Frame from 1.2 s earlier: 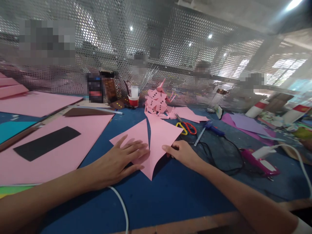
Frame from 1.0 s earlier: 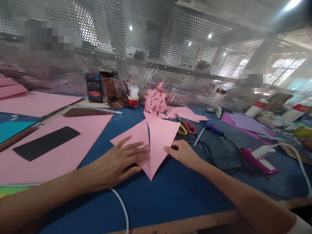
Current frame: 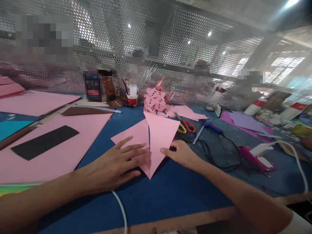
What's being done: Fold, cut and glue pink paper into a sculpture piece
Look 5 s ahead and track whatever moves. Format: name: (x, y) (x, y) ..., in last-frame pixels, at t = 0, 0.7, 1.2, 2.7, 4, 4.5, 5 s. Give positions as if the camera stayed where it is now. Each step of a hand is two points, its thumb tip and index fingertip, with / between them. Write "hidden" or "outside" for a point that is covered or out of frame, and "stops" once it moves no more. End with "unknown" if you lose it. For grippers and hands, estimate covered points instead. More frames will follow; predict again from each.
left hand: (139, 171)/(152, 160) (140, 176)/(152, 166) (140, 175)/(152, 166) (140, 179)/(151, 159) (140, 178)/(153, 163) (140, 178)/(152, 163) (138, 177)/(152, 168)
right hand: (161, 150)/(167, 156) (158, 155)/(161, 158) (160, 156)/(162, 159) (159, 150)/(170, 157) (158, 154)/(166, 160) (159, 154)/(166, 160) (158, 156)/(161, 159)

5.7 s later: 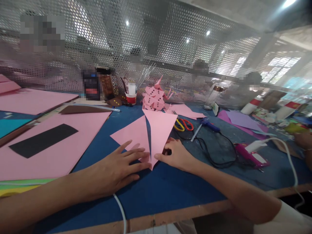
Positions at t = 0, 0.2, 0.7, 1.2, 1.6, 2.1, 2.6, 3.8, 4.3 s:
pink paper triangle: (160, 130) (160, 129) (162, 131) (162, 136) (162, 136) (163, 136) (163, 137) (162, 149) (163, 139)
left hand: (137, 173)/(152, 166) (137, 173)/(152, 167) (135, 173)/(153, 168) (134, 173)/(152, 170) (134, 172)/(152, 169) (134, 173)/(153, 171) (133, 173)/(153, 171) (144, 145)/(150, 128) (130, 140)/(124, 127)
right hand: (155, 156)/(160, 158) (156, 156)/(158, 159) (156, 157)/(158, 160) (156, 159)/(162, 162) (156, 159)/(160, 161) (157, 160)/(161, 162) (156, 160)/(161, 162) (156, 171)/(148, 166) (161, 152)/(157, 145)

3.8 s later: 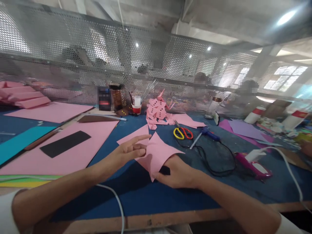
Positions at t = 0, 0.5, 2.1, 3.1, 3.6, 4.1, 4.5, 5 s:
pink paper triangle: (160, 153) (162, 145) (164, 144) (152, 132) (157, 131) (169, 130) (166, 132) (166, 132)
pink paper triangle: (138, 137) (140, 145) (72, 131) (75, 132) stops
left hand: (145, 149)/(151, 135) (134, 146)/(129, 134) (66, 129)/(49, 119) (134, 137)/(139, 126) (138, 147)/(144, 129) (129, 140)/(133, 134) stops
right hand: (155, 174)/(147, 169) (160, 157)/(157, 150) (163, 156)/(157, 151) (165, 153)/(165, 158) (169, 140)/(166, 140) (176, 135)/(177, 138) (174, 138)/(174, 141) (174, 138)/(174, 140)

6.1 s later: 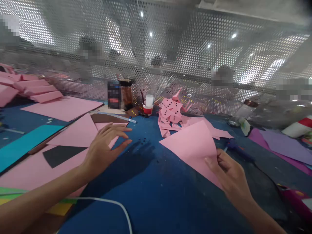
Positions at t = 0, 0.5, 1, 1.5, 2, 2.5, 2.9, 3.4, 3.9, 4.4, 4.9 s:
pink paper triangle: (194, 145) (203, 160) (196, 164) (181, 180) (190, 160) (194, 152) (192, 151) (192, 152) (174, 166) (171, 174) (171, 174)
left hand: (130, 139)/(128, 139) (136, 149)/(140, 154) (133, 146)/(133, 148) (140, 165)/(150, 165) (124, 161)/(136, 156) (130, 159)/(142, 155) (137, 158)/(139, 157) (139, 157)/(138, 160) (135, 153)/(132, 155) (141, 172)/(138, 174) (141, 174)/(141, 175)
right hand: (206, 157)/(203, 156) (215, 170)/(210, 163) (206, 173)/(202, 171) (207, 188)/(204, 187) (207, 167)/(203, 162) (210, 162)/(207, 159) (208, 159)/(205, 158) (207, 159)/(206, 161) (193, 169)/(194, 171) (158, 169)/(156, 170) (143, 173)/(139, 172)

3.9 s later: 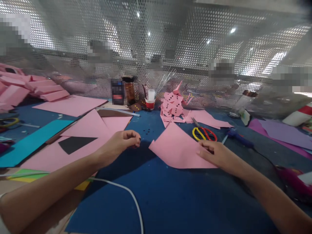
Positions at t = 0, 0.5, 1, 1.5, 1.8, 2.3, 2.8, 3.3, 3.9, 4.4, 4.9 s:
left hand: (141, 139)/(138, 142) (148, 152)/(145, 156) (148, 154)/(148, 157) (148, 155)/(147, 156) (148, 155)/(147, 156) (147, 155)/(145, 157) (134, 132)/(133, 133) (136, 131)/(137, 132) (139, 129)/(137, 130) (137, 132)/(136, 134) (138, 138)/(136, 141)
right hand: (195, 152)/(196, 155) (163, 150)/(161, 150) (149, 154)/(146, 153) (149, 153)/(147, 152) (150, 154)/(146, 152) (148, 153)/(147, 152) (153, 148)/(152, 149) (152, 151)/(150, 152) (153, 149)/(150, 150) (139, 138)/(140, 133) (140, 138)/(138, 139)

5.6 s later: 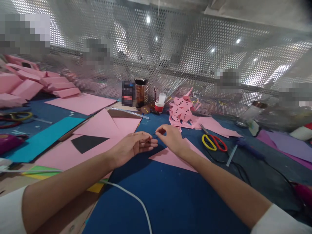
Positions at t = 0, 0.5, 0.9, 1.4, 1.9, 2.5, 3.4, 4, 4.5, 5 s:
pink paper triangle: (178, 159) (178, 159) (178, 159) (178, 159) (178, 159) (178, 159) (178, 159) (178, 159) (178, 159) (188, 156)
left hand: (150, 135)/(152, 138) (148, 136)/(153, 135) (154, 140)/(153, 141) (153, 138)/(151, 141) (151, 141)/(148, 143) (152, 138)/(150, 142) (150, 136)/(145, 143) (148, 136)/(145, 139) (150, 140)/(148, 141) (159, 158)/(160, 156)
right hand: (158, 132)/(157, 133) (151, 141)/(149, 140) (153, 136)/(153, 137) (153, 137)/(151, 137) (151, 140)/(150, 140) (153, 137)/(151, 138) (161, 133)/(157, 133) (163, 130)/(158, 130) (182, 141)/(180, 146) (190, 170)/(187, 161)

